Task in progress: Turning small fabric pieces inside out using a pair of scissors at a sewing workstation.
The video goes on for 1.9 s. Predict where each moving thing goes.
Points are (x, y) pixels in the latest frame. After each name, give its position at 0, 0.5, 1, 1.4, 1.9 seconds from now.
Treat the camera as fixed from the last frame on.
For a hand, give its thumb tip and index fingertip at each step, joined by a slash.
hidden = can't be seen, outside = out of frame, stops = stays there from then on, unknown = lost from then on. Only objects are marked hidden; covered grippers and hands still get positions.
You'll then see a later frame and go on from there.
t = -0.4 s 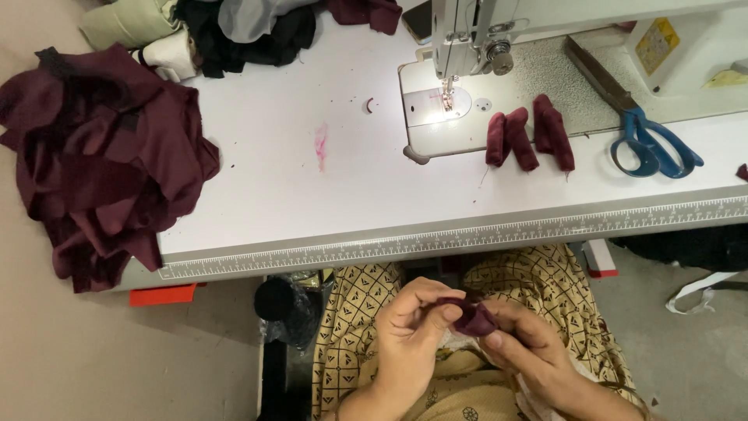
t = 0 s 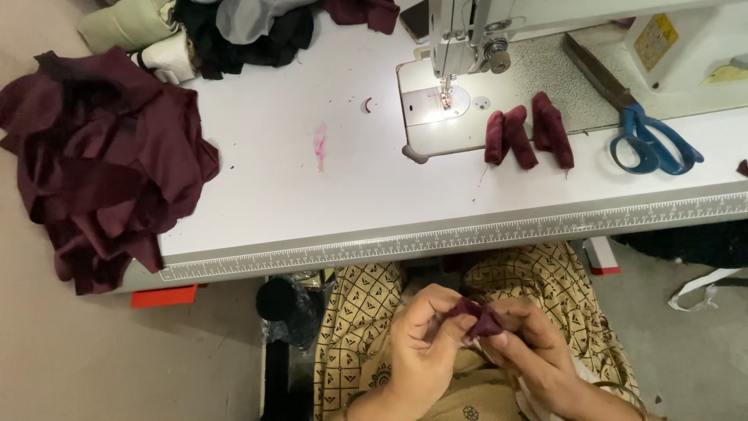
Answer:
small maroon fabric piece: (477, 319) (478, 320) (445, 290) (462, 293) (414, 261)
left hand: (468, 317)/(467, 315) (465, 316)/(463, 317) (427, 282)/(430, 277) (461, 296)/(461, 287) (399, 258)/(398, 257)
right hand: (500, 338)/(489, 318) (497, 339)/(482, 318) (490, 321)/(482, 300) (473, 308)/(464, 295) (481, 321)/(474, 326)

